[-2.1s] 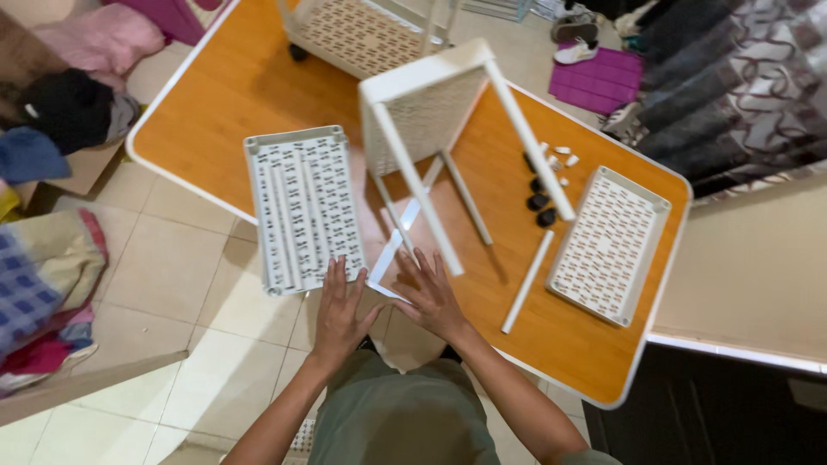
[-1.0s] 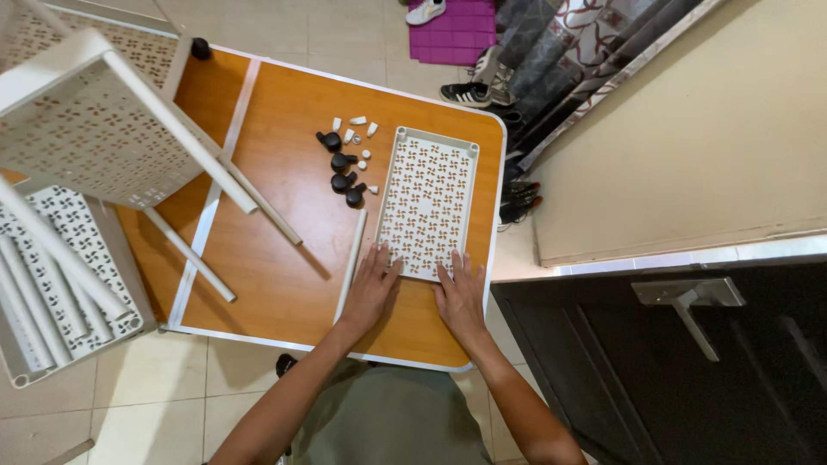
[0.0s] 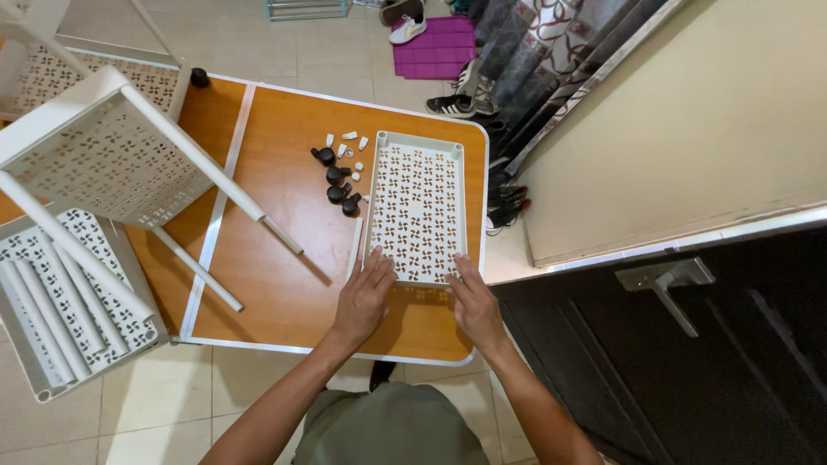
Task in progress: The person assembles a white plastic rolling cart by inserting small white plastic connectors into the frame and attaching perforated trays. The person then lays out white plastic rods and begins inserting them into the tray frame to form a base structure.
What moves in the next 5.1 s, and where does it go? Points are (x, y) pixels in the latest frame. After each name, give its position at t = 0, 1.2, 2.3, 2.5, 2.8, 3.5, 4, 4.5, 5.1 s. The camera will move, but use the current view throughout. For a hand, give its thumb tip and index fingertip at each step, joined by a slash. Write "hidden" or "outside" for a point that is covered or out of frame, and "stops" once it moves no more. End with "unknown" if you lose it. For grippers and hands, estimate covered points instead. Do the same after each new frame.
white perforated tray: (417, 211) (283, 355) (231, 312) (214, 307) (192, 311) (185, 298) (175, 286) (179, 283) (193, 276)
left hand: (380, 296)/(392, 275) (221, 452)/(216, 435) (199, 383)/(166, 342) (179, 387)/(153, 341) (114, 377)/(105, 353) (111, 330)/(131, 312) (100, 332)/(112, 312) (109, 331)/(116, 312) (130, 324)/(152, 306)
right hand: (454, 289)/(449, 274) (360, 421)/(337, 406) (258, 340)/(226, 311) (211, 360)/(189, 318) (165, 366)/(170, 317) (181, 360)/(184, 326) (183, 354)/(188, 323) (188, 353)/(198, 324) (183, 351)/(217, 322)

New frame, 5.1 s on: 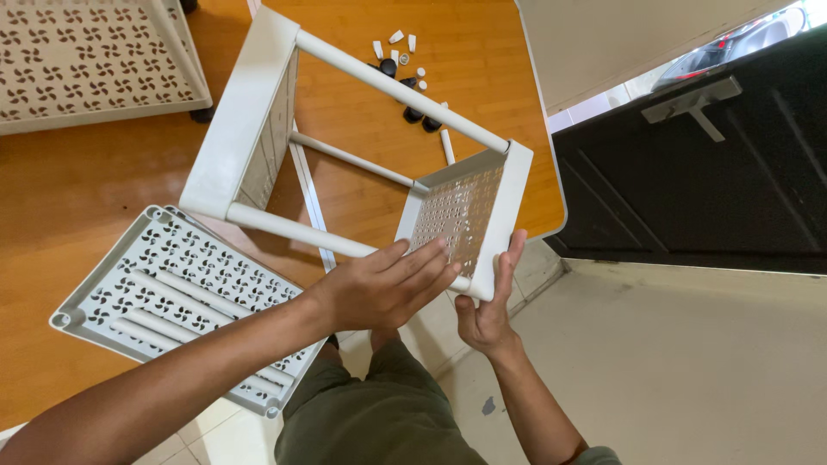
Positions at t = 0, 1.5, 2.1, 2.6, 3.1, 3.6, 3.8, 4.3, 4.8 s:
white tray frame with four rods: (248, 123) (235, 144) (238, 141) (241, 142) stops
left hand: (427, 287)/(454, 259) (438, 147)/(475, 111) (441, 137)/(472, 102) (444, 144)/(469, 107) (444, 147)/(467, 114) (448, 150)/(465, 122) stops
right hand: (460, 295)/(507, 253) (522, 228)/(534, 168) (516, 210)/(517, 158) (521, 208)/(524, 153) stops

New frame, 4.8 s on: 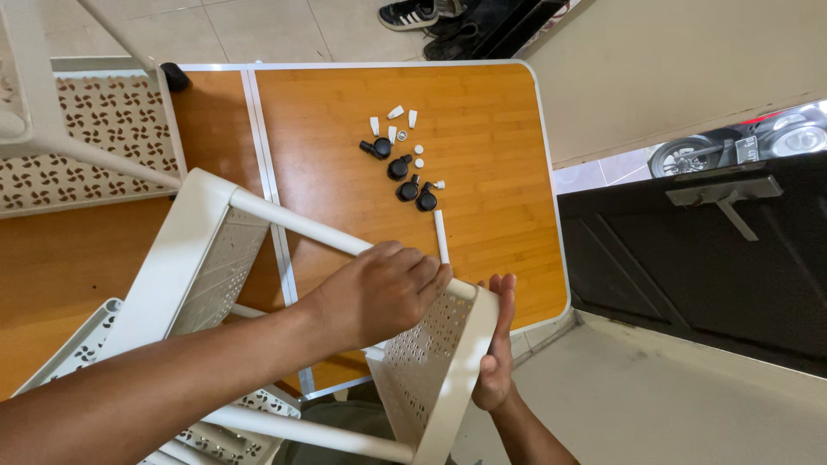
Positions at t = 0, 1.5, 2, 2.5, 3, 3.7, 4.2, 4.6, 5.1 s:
white perforated tray: (435, 366) (432, 365) (424, 370) (454, 395) (512, 365) (519, 301) (508, 294) (514, 298) (534, 287)
white tray frame with four rods: (191, 271) (179, 302) (147, 318) (188, 355) (329, 301) (372, 208) (370, 196) (381, 197) (386, 194)
left hand: (419, 300)/(441, 269) (280, 442)/(278, 386) (316, 461)/(352, 436) (357, 447)/(399, 429) (474, 335)/(522, 312) (516, 194)/(546, 175) (513, 184)/(534, 170) (508, 199)/(536, 180) (438, 363)/(454, 321)
right hand: (491, 361)/(510, 284) (434, 451)/(460, 405) (402, 435)/(419, 429) (435, 443)/(454, 439) (531, 360)/(566, 334) (562, 240)/(582, 203) (556, 233)/(570, 201) (553, 247)/(578, 212) (477, 381)/(517, 323)

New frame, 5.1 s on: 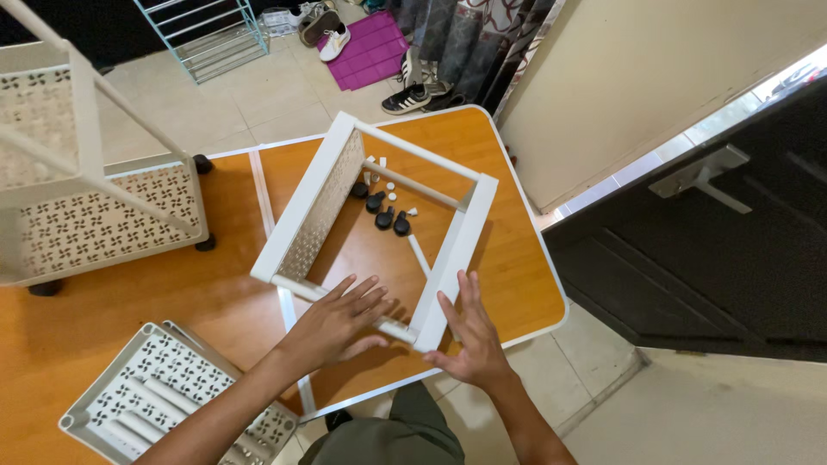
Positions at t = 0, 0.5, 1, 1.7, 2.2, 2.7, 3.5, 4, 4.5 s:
white perforated tray: (456, 261) (456, 252) (454, 253) (375, 344) (333, 429) (344, 425) (367, 383) (375, 352) (382, 343)
white tray frame with four rods: (313, 200) (313, 195) (303, 195) (150, 305) (112, 391) (139, 378) (164, 321) (175, 287) (180, 275)
left hand: (382, 340)/(391, 300) (356, 323)/(379, 300) (361, 324)/(380, 301) (278, 416)/(297, 385) (253, 448)/(276, 418) (274, 394)/(296, 366) (307, 322)/(331, 294) (332, 287)/(348, 257) (341, 274)/(356, 244)
right hand: (423, 356)/(441, 292) (412, 344)/(419, 326) (418, 339)/(425, 327) (355, 431)/(363, 415) outside/(342, 448) (346, 438)/(356, 384) (374, 375)/(385, 308) (387, 330)/(392, 268) (411, 358)/(397, 295)

